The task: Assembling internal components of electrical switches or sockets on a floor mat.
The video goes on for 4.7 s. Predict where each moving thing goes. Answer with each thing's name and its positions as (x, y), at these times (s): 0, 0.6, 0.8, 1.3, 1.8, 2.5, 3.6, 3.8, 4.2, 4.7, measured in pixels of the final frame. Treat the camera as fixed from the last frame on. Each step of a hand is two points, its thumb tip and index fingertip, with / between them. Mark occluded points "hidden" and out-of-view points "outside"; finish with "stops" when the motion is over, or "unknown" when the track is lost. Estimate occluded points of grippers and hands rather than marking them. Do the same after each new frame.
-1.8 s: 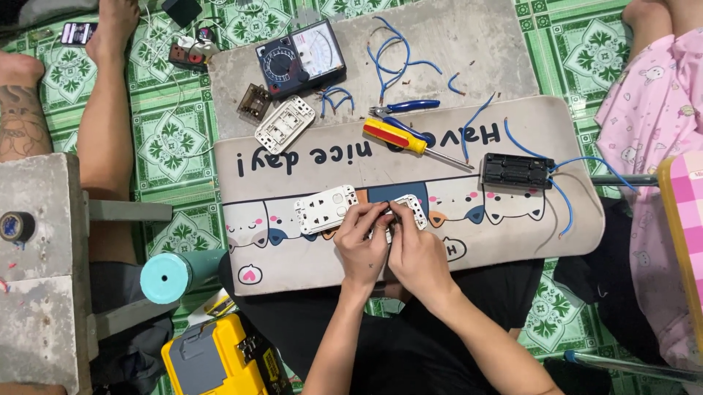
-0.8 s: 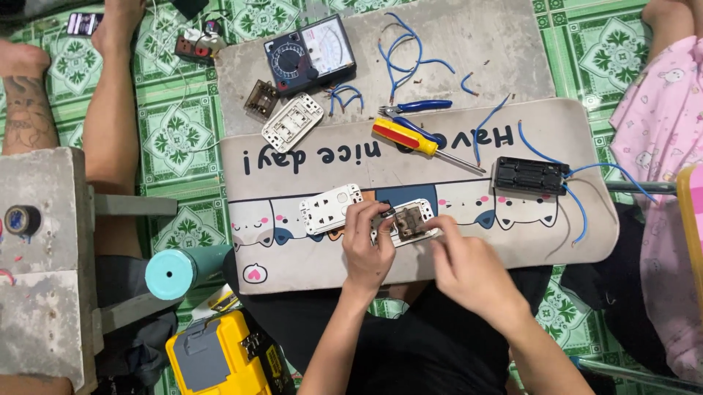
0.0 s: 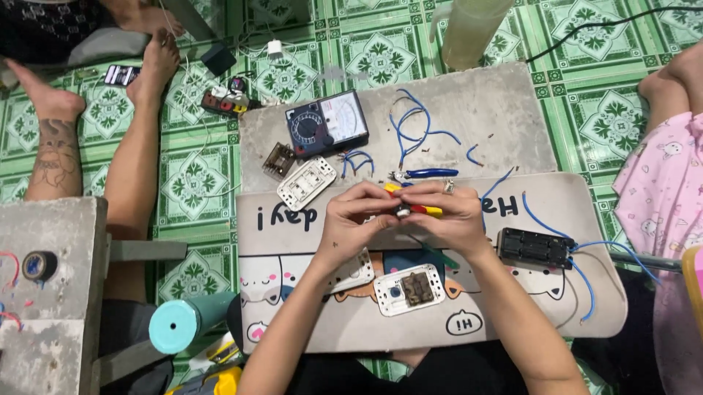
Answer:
small black and white switch module: (402, 211) (390, 198) (390, 198) (383, 204) (383, 204) (381, 196) (387, 210) (389, 211) stops
left hand: (403, 219)/(399, 199) (387, 203)/(386, 183) (389, 203)/(389, 184) (390, 212)/(384, 190) (391, 209)/(387, 193) (373, 189)/(388, 185) (386, 205)/(390, 197) (388, 210)/(389, 193) (388, 217)/(394, 199) (386, 212)/(397, 198)
right hand: (400, 218)/(403, 200) (389, 201)/(389, 194) (387, 201)/(390, 197) (384, 206)/(388, 203) (387, 207)/(391, 205) (375, 203)/(380, 190) (381, 210)/(388, 202) (378, 214)/(392, 204) (384, 215)/(398, 214) (381, 218)/(397, 220)

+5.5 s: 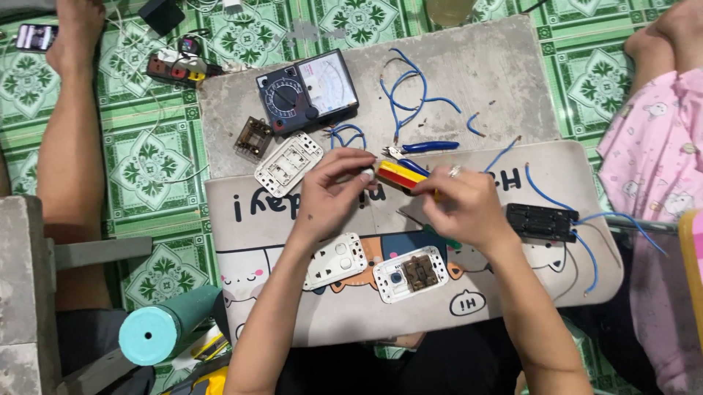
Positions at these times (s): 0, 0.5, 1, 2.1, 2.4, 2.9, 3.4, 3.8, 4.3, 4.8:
small black and white switch module: (367, 176) (377, 195) (384, 200) (381, 191) (381, 189) (379, 185) (374, 186) (374, 188) stops
small green-handled screwdriver: (431, 229) (428, 216) (409, 212) hidden hidden hidden (423, 191) (416, 200) hidden hidden
left hand: (371, 176)/(377, 160) (382, 204)/(387, 184) (385, 205)/(389, 189) (383, 193)/(385, 186) (383, 193)/(384, 186) (382, 190)/(382, 187) (377, 187)/(378, 169) (381, 201)/(371, 188) (382, 211)/(374, 190) (381, 203)/(375, 176)
right hand: (424, 191)/(417, 193) (421, 213)/(414, 211) (403, 207)/(399, 200) (397, 207)/(389, 194) (400, 206)/(390, 193) (399, 207)/(386, 193) (402, 178)/(392, 167) (383, 194)/(378, 184) (382, 202)/(381, 195) (388, 193)/(381, 182)

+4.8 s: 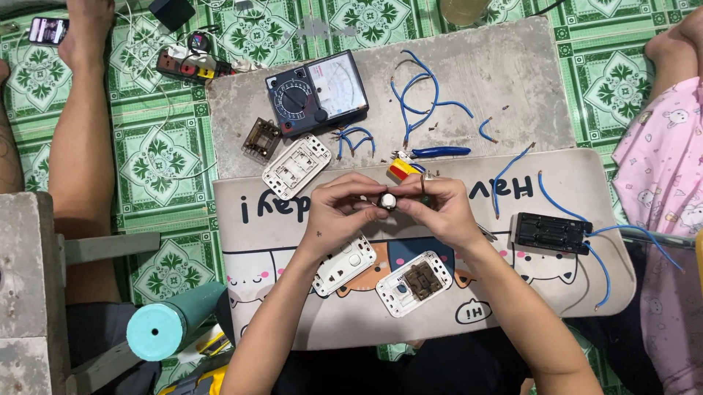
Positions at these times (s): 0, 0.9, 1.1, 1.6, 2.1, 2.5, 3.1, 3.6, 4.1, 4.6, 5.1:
small black and white switch module: (388, 201) (387, 195) (387, 196) (383, 196) (386, 200) (388, 204) (386, 198) (386, 197) (390, 209) (376, 194) (384, 202)
small green-handled screwdriver: hidden hidden hidden (426, 207) (417, 226) (416, 230) hidden hidden (402, 226) (434, 196) (425, 215)
left hand: (390, 211)/(385, 185) (393, 208)/(388, 187) (394, 210)/(389, 190) (384, 196)/(388, 185) (382, 207)/(387, 197) (384, 210)/(390, 199) (385, 206)/(387, 199) (386, 206)/(389, 199) (394, 211)/(396, 197) (379, 197)/(374, 182) (389, 209)/(382, 200)
right hand: (397, 201)/(391, 190) (393, 203)/(395, 202) (393, 203)/(394, 201) (390, 198)/(387, 190) (411, 223)/(403, 207) (407, 222)/(399, 213) (401, 232)/(394, 208) (402, 234)/(393, 209) (408, 230)/(402, 213) (419, 181)/(407, 180) (405, 203)/(393, 200)

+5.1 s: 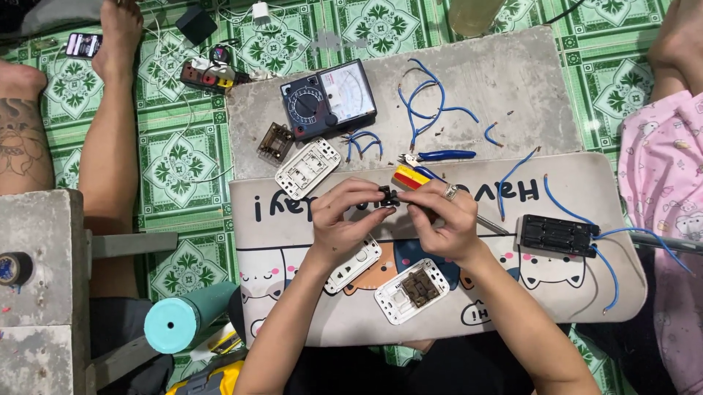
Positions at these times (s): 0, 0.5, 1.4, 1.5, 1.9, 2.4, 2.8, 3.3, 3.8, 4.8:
small black and white switch module: (389, 197) (374, 190) (377, 194) (376, 195) (377, 193) (378, 193) (370, 194) (380, 201) stops
small green-handled screwdriver: (428, 212) (423, 207) (404, 214) (403, 214) (393, 209) (388, 206) (413, 211) (412, 215) (412, 214) (397, 212)
left hand: (393, 204)/(386, 195) (379, 193)/(380, 182) (378, 198)/(376, 192) (379, 198)/(376, 192) (380, 196)/(377, 193) (380, 195)/(378, 193) (377, 194)/(375, 184) (373, 209)/(382, 192) (385, 205)/(386, 192) (388, 200)/(383, 190)
right hand: (409, 200)/(398, 197) (415, 201)/(410, 185) (395, 205)/(392, 201) (395, 205)/(391, 201) (397, 208)/(389, 200) (398, 204)/(391, 200) (404, 205)/(396, 196) (400, 206)/(396, 202) (399, 207)/(398, 202) (403, 214)/(394, 200)

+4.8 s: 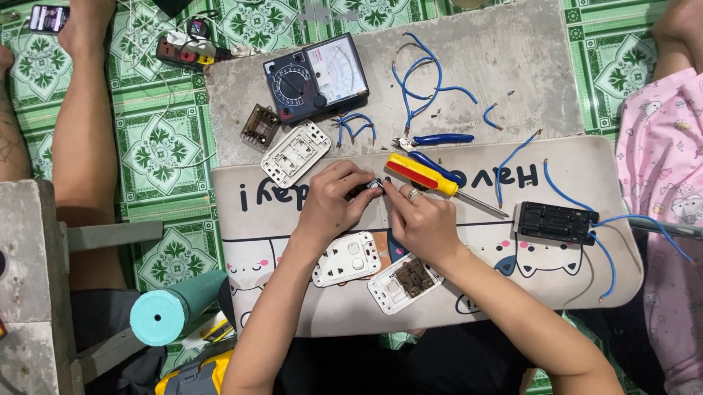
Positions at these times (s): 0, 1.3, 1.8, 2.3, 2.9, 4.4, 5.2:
small green-handled screwdriver: (390, 200) hidden (407, 202) (409, 196) (405, 191) (397, 205) hidden
right hand: (396, 201)/(387, 187) (395, 194)/(381, 182) (398, 192)/(390, 178) (380, 188)/(382, 180) (380, 184)/(380, 185) (394, 200)/(388, 190) (395, 204)/(377, 188)

